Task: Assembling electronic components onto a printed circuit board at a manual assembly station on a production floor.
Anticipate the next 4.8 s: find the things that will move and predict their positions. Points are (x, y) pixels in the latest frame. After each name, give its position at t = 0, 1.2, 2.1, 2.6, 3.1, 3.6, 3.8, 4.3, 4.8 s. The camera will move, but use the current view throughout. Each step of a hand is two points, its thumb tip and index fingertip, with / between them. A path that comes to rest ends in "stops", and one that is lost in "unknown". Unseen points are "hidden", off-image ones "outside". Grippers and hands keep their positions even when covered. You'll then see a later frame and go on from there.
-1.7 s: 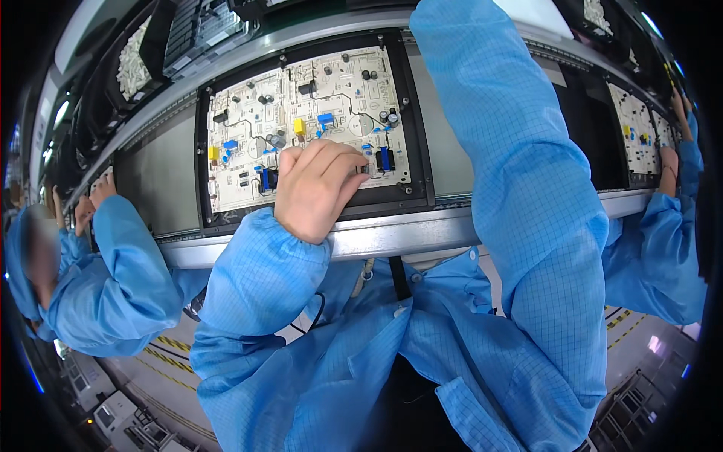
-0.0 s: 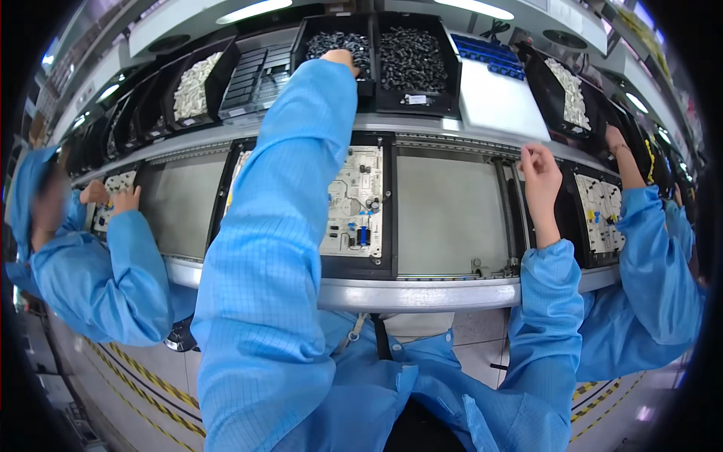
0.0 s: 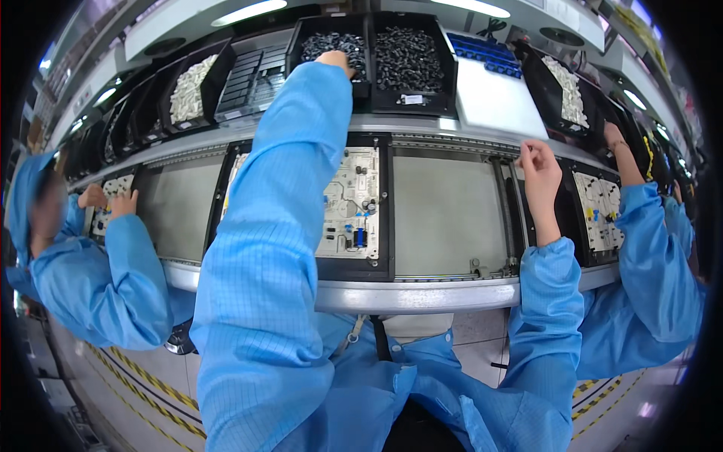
small black cylindrical component: hidden hidden hidden hidden hidden hidden (325, 257) (423, 148) (429, 152)
small electrolytic capacitor: hidden hidden hidden hidden (409, 223) hidden hidden hidden (382, 225)
left hand: (351, 71)/(340, 68) (494, 271)/(499, 263) (476, 331)/(483, 322) (437, 283)/(441, 277) (402, 231)/(415, 223) (356, 189)/(360, 181) (350, 178)/(355, 168) (359, 219)/(367, 211) (369, 223)/(381, 214)
right hand: (518, 151)/(518, 149) (478, 172)/(480, 168) (541, 221)/(546, 218) (537, 228)/(540, 226) (470, 238)/(474, 236) (338, 265)/(337, 257) (346, 267)/(339, 257) (443, 159)/(440, 154) (445, 158)/(438, 153)

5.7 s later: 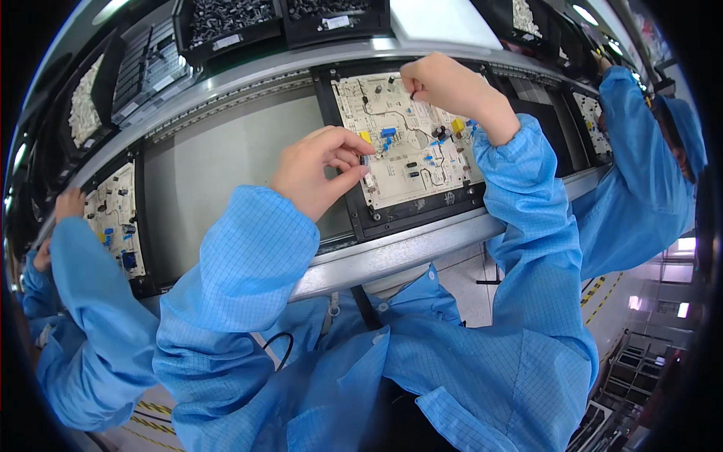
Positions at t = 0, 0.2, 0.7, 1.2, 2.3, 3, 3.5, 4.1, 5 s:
small black cylindrical component: (413, 96) (400, 88) stops
small black cylindrical component: hidden hidden hidden hidden (464, 85) (474, 85) (471, 76) (470, 83) (439, 92)
small electrolytic capacitor: (364, 162) (359, 159) (385, 161) (383, 177) hidden (353, 193) stops
left hand: (360, 172)/(365, 153) (352, 171)/(360, 156) (381, 174)/(391, 159) (401, 178)/(409, 162) (408, 179)/(413, 170) (145, 46)/(143, 41) (169, 35)/(151, 45) (214, 47)/(196, 52) (224, 120)/(238, 115)
right hand: (418, 91)/(413, 89) (401, 68)/(387, 62) outside outside (472, 84)/(463, 75) (478, 86)/(477, 77) (476, 74)/(475, 65) (474, 80)/(471, 66) outside

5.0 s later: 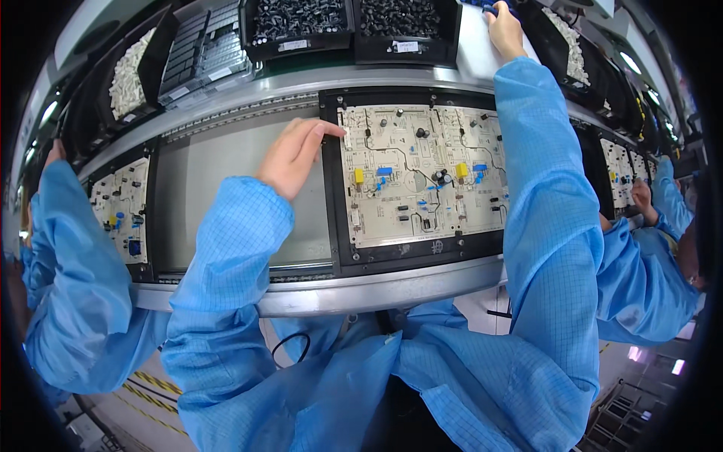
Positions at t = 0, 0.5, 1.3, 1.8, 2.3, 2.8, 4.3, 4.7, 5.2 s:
small black cylindrical component: (482, 145) (458, 149) stops
black rectangular component: hidden hidden (340, 135) (315, 147) stops
blue and black transformer: (493, 9) (499, 90) (468, 120) (467, 165) (432, 184) (410, 200) (355, 246) (351, 260) (351, 256)
left hand: (323, 138)/(336, 136) (358, 142)/(363, 130) (348, 154)/(349, 141) (321, 18)/(312, 10) (304, 39)/(292, 36) (297, 39)/(292, 31) unknown
right hand: (489, 12)/(496, 8) (513, 85)/(503, 86) (472, 123)/(472, 123) (468, 178)/(471, 156) (439, 195)/(433, 178) (415, 220)/(404, 197) (362, 255)/(353, 237) (359, 267)/(348, 249) (360, 263)/(345, 246)

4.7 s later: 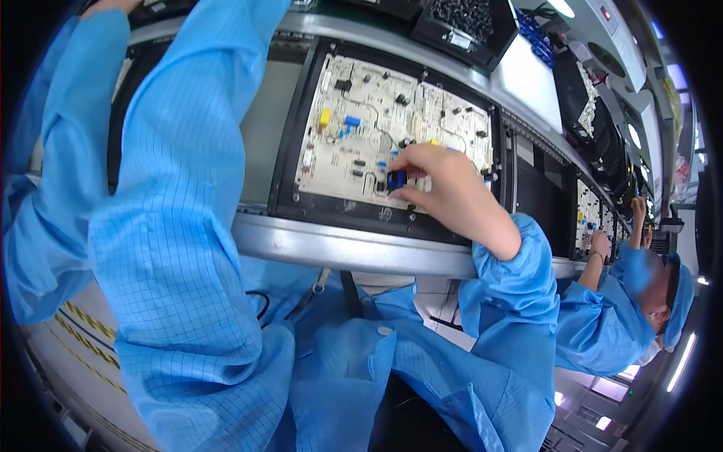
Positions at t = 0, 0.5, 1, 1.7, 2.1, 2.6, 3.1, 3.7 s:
left hand: outside outside outside outside (387, 25)/(398, 23) (399, 28)/(400, 23) (400, 28)/(397, 19) (417, 22)/(416, 11)
right hand: (402, 192)/(399, 168) (404, 188)/(395, 165) (402, 196)/(394, 174) (394, 202)/(385, 180) (397, 203)/(388, 182) (401, 198)/(393, 176) (397, 198)/(390, 173) (419, 188)/(416, 169)

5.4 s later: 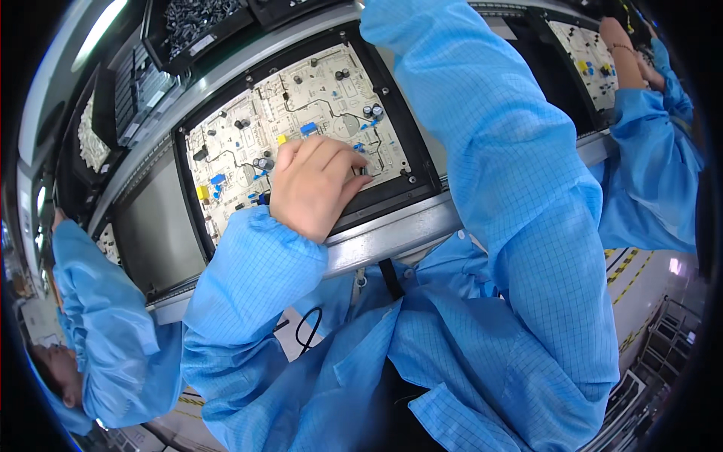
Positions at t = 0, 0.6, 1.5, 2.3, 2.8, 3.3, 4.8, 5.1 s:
small electrolytic capacitor: (361, 171) (329, 186) (280, 210) stops
blue and black transformer: hidden hidden outside (327, 87) (337, 98) (318, 140) (290, 198) (275, 224)
black rectangular component: hidden hidden hidden (250, 121) (253, 122) (245, 129) (215, 161) (215, 161)
left hand: (362, 180)/(358, 168) (369, 186)/(368, 165) (138, 63)/(123, 75) (240, 132)/(238, 119) (244, 132)/(242, 119) (237, 140)/(233, 125) (186, 31)/(190, 23) (145, 98)/(146, 80)
right hand: outside outside outside (329, 98)/(320, 77) (340, 112)/(330, 88) (330, 156)/(307, 127) (310, 207)/(283, 182) (290, 232)/(270, 210)

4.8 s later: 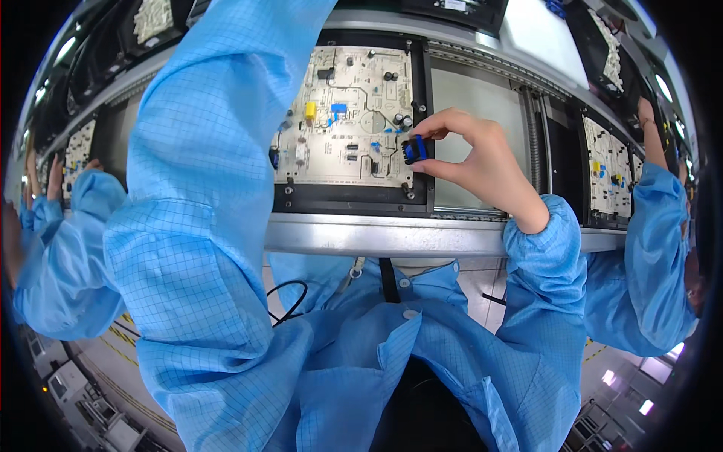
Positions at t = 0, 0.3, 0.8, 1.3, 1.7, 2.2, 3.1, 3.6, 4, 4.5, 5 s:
blue and black transformer: (415, 149) (305, 202) (243, 236) (245, 232) (195, 165) (195, 165) (195, 165) (195, 165) (195, 165) (195, 165) hidden
small electrolytic capacitor: hidden hidden hidden hidden (342, 61) (383, 90) (433, 131) (435, 135) (414, 116) (394, 98) (378, 85)
small black cylindrical component: hidden hidden hidden hidden hidden hidden hidden hidden hidden (504, 72) (502, 94)
left hand: outside outside (194, 30)/(208, 6) (216, 26)/outside (327, 47)/(361, 26) (437, 110)/(448, 144) (440, 102)/(451, 126) (442, 113)/(438, 135) (417, 86)/(428, 89) (390, 71)/(395, 77) (378, 84)/(384, 80)
right hand: (424, 167)/(417, 132) (374, 184)/(366, 153) (350, 194)/(345, 168) (353, 195)/(347, 171) (394, 95)/(401, 69) outside (540, 177)/(541, 173) (509, 177)/(509, 172) (415, 200)/(412, 190) (505, 74)/(505, 70) (506, 91)/(498, 78)

